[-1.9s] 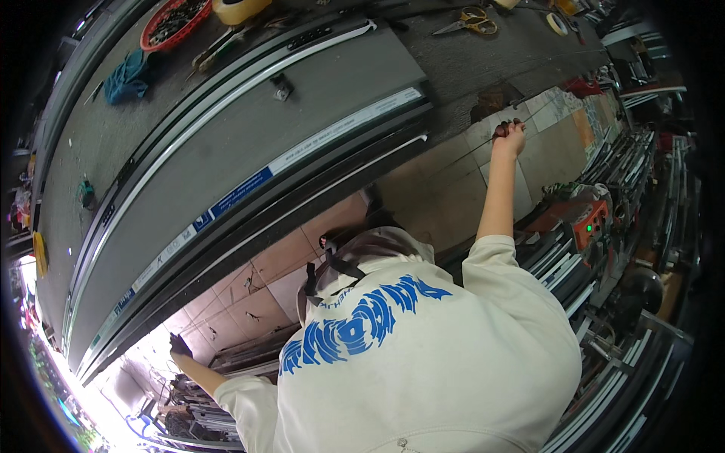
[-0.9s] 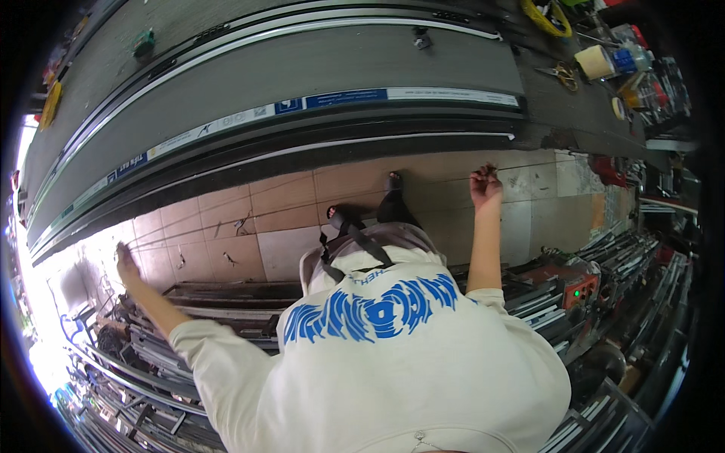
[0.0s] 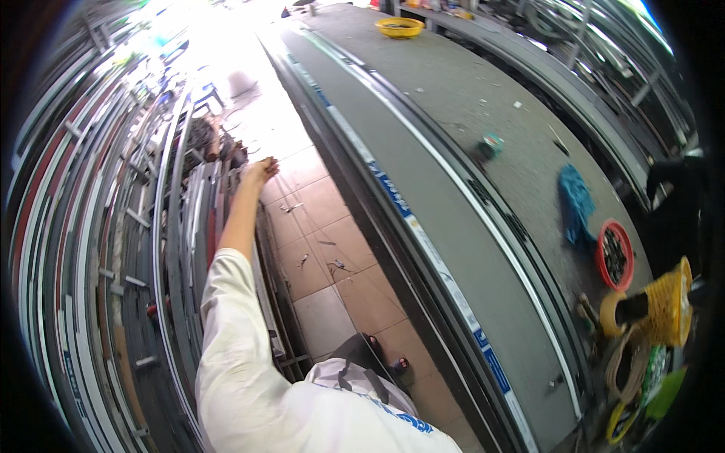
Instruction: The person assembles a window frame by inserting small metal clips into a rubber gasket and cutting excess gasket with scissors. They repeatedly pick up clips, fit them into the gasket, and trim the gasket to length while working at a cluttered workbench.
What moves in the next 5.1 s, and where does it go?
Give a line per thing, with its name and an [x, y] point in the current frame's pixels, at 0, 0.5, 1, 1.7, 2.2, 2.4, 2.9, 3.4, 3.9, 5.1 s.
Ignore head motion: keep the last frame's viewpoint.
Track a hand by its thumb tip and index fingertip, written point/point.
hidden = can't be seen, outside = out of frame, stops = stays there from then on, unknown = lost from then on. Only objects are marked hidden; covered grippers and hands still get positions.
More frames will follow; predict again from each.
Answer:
gold-handled scissors: [597, 406] [606, 268] [526, 74] [296, 26] [254, 53] [256, 59] [257, 71] [256, 73] [256, 72] [243, 59]
thin grey gasket cord: [323, 232] [289, 142] [284, 114] [254, 72] [252, 63] [253, 66] [255, 79] [255, 83] [253, 82] [239, 61]
left hand: [269, 154]/[273, 156] [272, 113]/[277, 115] [266, 89]/[271, 90] [241, 49]/[245, 50] [248, 52]/[251, 54] [251, 61]/[254, 63] [259, 80]/[260, 82] [258, 84]/[260, 87] [255, 81]/[257, 84] [242, 59]/[242, 61]
right hand: [601, 437]/[604, 433] [640, 375]/[646, 372] [530, 79]/[548, 85] [291, 33]/[295, 34] [251, 53]/[255, 52] [253, 60]/[256, 60] [253, 77]/[253, 78] [252, 80]/[253, 81] [253, 80]/[253, 80] [244, 56]/[240, 65]

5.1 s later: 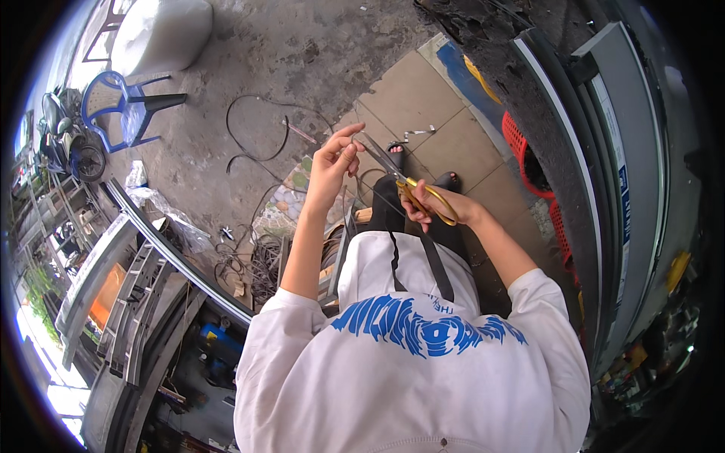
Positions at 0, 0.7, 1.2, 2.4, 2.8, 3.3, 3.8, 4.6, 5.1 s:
gold-handled scissors: [406, 185] [394, 169] [381, 159] [495, 294] [499, 339] [521, 353] [521, 372] [548, 382] [582, 383]
thin grey gasket cord: [365, 176] [368, 184] [372, 176] hidden [555, 356] hidden hidden [574, 380] [581, 382]
left hand: [354, 143]/[362, 150] [353, 152]/[358, 159] [349, 147]/[353, 154] [489, 189]/[488, 189] [559, 355]/[554, 352] [565, 378]/[562, 377] [582, 395]/[581, 394] [576, 383]/[575, 382] [585, 387]/[586, 387]
right hand: [419, 179]/[412, 213] [403, 165]/[419, 194] [390, 145]/[399, 185] [505, 297]/[482, 299] [509, 345]/[494, 336] [527, 363]/[521, 347] [529, 377]/[526, 371] [552, 385]/[547, 383] [580, 386]/[578, 385]

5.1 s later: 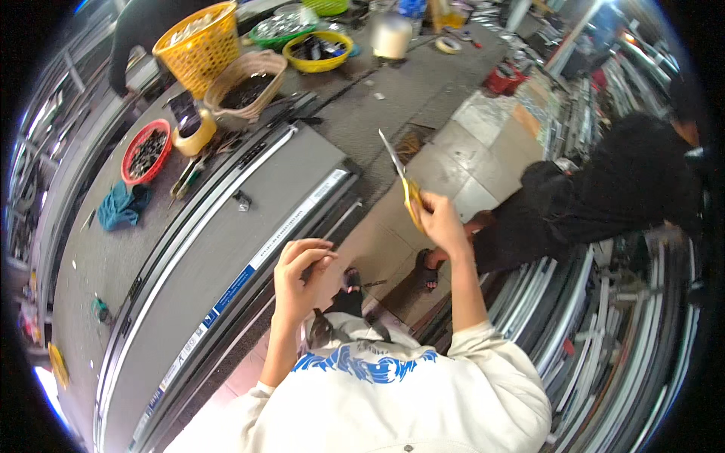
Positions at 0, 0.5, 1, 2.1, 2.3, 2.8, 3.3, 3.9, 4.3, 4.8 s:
gold-handled scissors: [406, 185] [355, 97] stops
thin grey gasket cord: [310, 312] [323, 251] [340, 182] [344, 179] [346, 178] [345, 180] [348, 181] [351, 180] [344, 176] [344, 176]
small black plastic clip: hidden [246, 197] [246, 197] [296, 180] [328, 178] [333, 174] [338, 175] [341, 176] [349, 169] [351, 171]
left hand: [332, 260]/[331, 254] [381, 217]/[382, 205] [347, 180]/[346, 177] [300, 190]/[287, 189] [328, 190]/[318, 185] [335, 188]/[328, 183] [338, 183]/[333, 181] [345, 184]/[336, 182] [350, 180]/[344, 175] [345, 180]/[343, 178]
right hand: [412, 202]/[416, 207] [368, 89]/[366, 80] [353, 176]/[346, 181] [358, 178]/[357, 179] stops

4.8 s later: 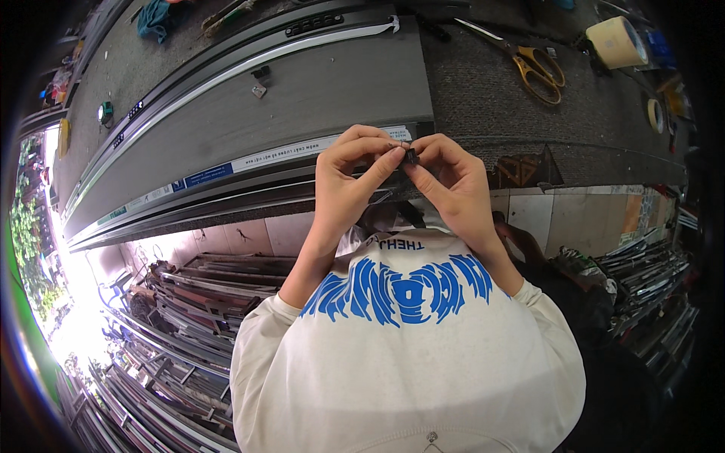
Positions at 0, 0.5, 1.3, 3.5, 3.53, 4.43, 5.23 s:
thin grey gasket cord: [403, 148] [395, 156] [403, 141] [387, 164] [387, 164] [431, 171] [454, 154]
small silver metal clip: [259, 91] [259, 91] [260, 92] [379, 157] [379, 157] [480, 127] [480, 127]
left hand: [399, 155]/[401, 147] [389, 160]/[393, 154] [266, 90]/[260, 84] [378, 163]/[379, 150] [380, 162]/[380, 151] [410, 168]/[407, 155] [434, 173]/[449, 162]
right hand: [409, 171]/[414, 169] [396, 166]/[386, 158] [413, 150]/[412, 150] [387, 170]/[385, 158] [388, 171]/[385, 158] [456, 161]/[460, 133] [447, 150]/[445, 159]

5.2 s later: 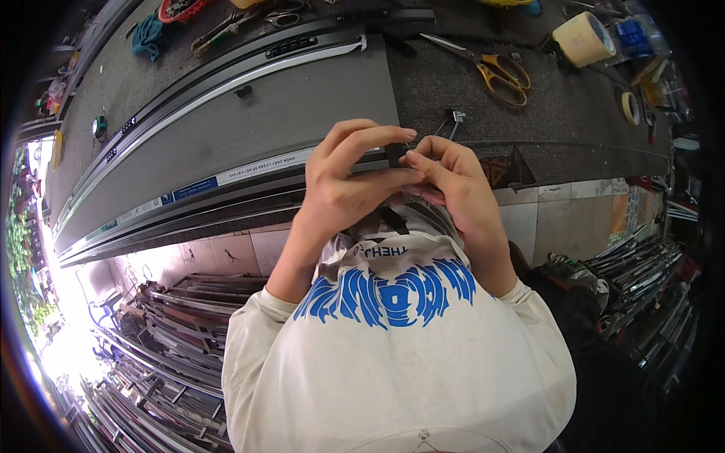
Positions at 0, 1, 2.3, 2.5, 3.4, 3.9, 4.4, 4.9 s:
thin grey gasket cord: [417, 159] [407, 170] [402, 185] [395, 178] [398, 166] [405, 152] [399, 174] [387, 164]
left hand: [400, 178]/[412, 165] [407, 177]/[412, 162] [398, 191]/[390, 178] [388, 184]/[376, 176] [396, 170]/[393, 162] [413, 182]/[410, 160] [384, 187]/[392, 185] [393, 170]/[400, 157]
right hand: [411, 155]/[410, 163] [409, 177]/[411, 179] [402, 183]/[405, 189] [406, 173]/[403, 179] [404, 180]/[402, 168] [414, 158]/[406, 161] [405, 165]/[407, 168] [402, 181]/[398, 175]

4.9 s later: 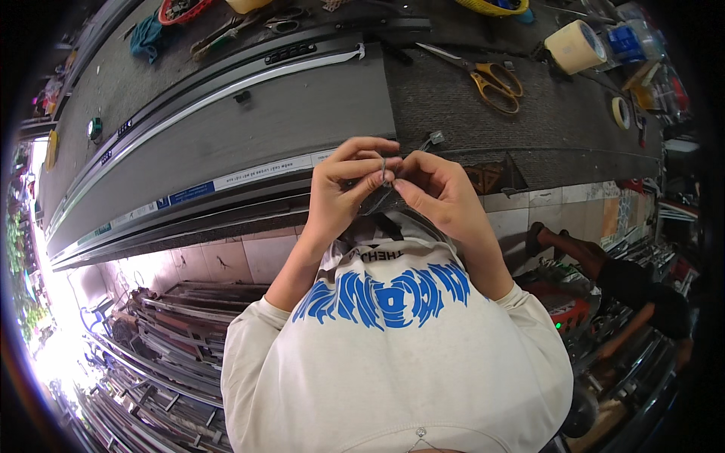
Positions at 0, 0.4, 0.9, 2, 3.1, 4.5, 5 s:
gold-handled scissors: [476, 71] [476, 71] [476, 71] [476, 71] [473, 72] [417, 226] [425, 222]
thin grey gasket cord: [384, 170] [391, 171] [381, 164] [421, 156] [391, 169] [390, 184] [390, 184]
long dark aluminium frame profile: [202, 222] [202, 222] [202, 222] [202, 222] [202, 222] [218, 244] [217, 252]
left hand: [390, 176]/[396, 163] [386, 176]/[389, 174] [356, 149]/[358, 158] [410, 176]/[405, 166] [294, 235]/[283, 226] [342, 242]/[306, 216] [343, 254]/[310, 227]
right hand: [398, 186]/[394, 181] [400, 185]/[393, 178] [401, 172]/[394, 166] [490, 93]/[495, 77] [491, 89]/[492, 70] [422, 264]/[444, 235] [437, 239]/[445, 237]

